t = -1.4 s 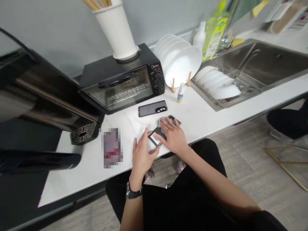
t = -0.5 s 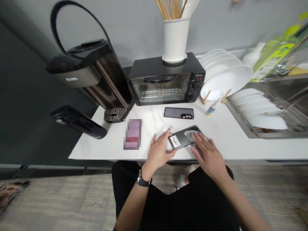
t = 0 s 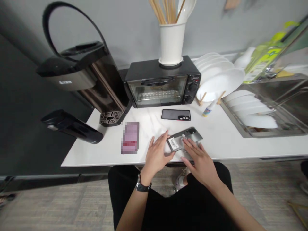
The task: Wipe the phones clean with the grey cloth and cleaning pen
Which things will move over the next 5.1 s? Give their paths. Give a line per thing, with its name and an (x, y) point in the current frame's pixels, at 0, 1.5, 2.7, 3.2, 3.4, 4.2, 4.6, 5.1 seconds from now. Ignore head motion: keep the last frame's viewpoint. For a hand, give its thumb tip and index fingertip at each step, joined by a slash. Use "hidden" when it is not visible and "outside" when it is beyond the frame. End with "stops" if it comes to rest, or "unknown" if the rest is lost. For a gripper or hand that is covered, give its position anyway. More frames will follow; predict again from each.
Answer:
small grey cloth: (182, 141) (172, 136) (177, 141) (175, 144) (192, 132) (190, 132) hidden hidden
left hand: (172, 152)/(168, 130) (172, 151)/(169, 130) (171, 151)/(168, 129) (170, 151)/(169, 130) (173, 151)/(172, 130) (172, 145)/(175, 145) stops
right hand: (180, 156)/(181, 140) (169, 147)/(173, 132) (179, 155)/(177, 140) (177, 156)/(174, 142) (195, 142)/(190, 134) (184, 138)/(182, 137) (185, 132)/(186, 134) (184, 132)/(182, 135)

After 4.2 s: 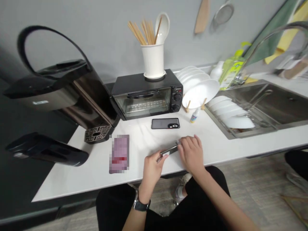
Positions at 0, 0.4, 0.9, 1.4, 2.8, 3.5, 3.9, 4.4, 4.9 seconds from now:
dark grey phone with white label: (172, 148) (174, 147) (171, 149) (175, 144) (172, 144) (172, 142) (173, 142) (173, 143) (171, 141)
small grey cloth: (180, 141) hidden hidden hidden hidden (167, 149) (164, 148) (160, 147) (164, 149)
left hand: (165, 157)/(167, 156) (166, 155)/(166, 156) (165, 155)/(166, 157) (163, 155)/(163, 161) stops
right hand: (175, 148)/(174, 147) (175, 142)/(177, 143) (175, 142)/(173, 145) (162, 151)/(163, 151) (164, 144)/(164, 145) (163, 150)/(165, 145) (159, 155)/(160, 146) (157, 163)/(156, 151) (162, 151)/(165, 147)

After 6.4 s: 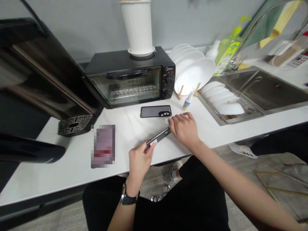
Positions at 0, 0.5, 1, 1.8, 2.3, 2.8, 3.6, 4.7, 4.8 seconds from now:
dark grey phone with white label: (162, 134) (160, 133) (159, 134) (160, 133) (159, 132) (163, 131) (166, 128) (160, 133) (161, 127)
small grey cloth: (169, 122) (166, 125) (166, 124) (161, 128) (156, 132) (138, 152) (150, 136) (166, 124) (139, 145)
left hand: (153, 143)/(152, 146) (153, 142)/(152, 146) (152, 143)/(152, 145) (153, 144)/(152, 147) (152, 144)/(151, 148) (152, 145)/(151, 150) (151, 143)/(150, 149) (151, 143)/(151, 146) (150, 145)/(149, 151)
right hand: (164, 122)/(168, 125) (156, 138)/(161, 125) (154, 135)/(162, 125) (153, 141)/(160, 124) (145, 148)/(155, 128) (144, 168)/(142, 138) (146, 161)/(145, 134) (151, 138)/(162, 123) (144, 152)/(145, 134)

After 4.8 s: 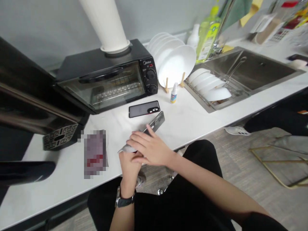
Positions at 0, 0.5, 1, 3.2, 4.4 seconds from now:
dark grey phone with white label: (151, 126) (147, 135) (145, 130) (146, 125) (158, 128)
small grey cloth: (128, 148) (151, 131) (127, 141) (128, 140) (146, 132)
left hand: (142, 146)/(142, 153) (146, 139)/(151, 139) (140, 144)/(144, 150) (136, 145)/(139, 152) (142, 143)/(143, 152)
right hand: (134, 155)/(134, 137) (144, 142)/(141, 129) (128, 146)/(117, 144) (125, 147)/(120, 139) (142, 149)/(133, 140)

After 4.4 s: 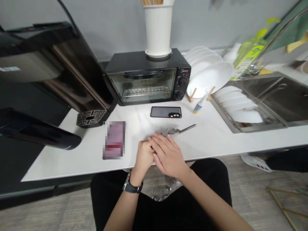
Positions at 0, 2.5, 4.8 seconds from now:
dark grey phone with white label: (179, 133) (171, 134) (171, 134)
small grey cloth: (168, 133) (171, 133) (162, 136)
left hand: (160, 142)/(159, 152) (161, 142)/(162, 145) (160, 142)/(158, 150)
right hand: (161, 148)/(155, 137) (171, 140)/(164, 131) (146, 163)/(148, 135)

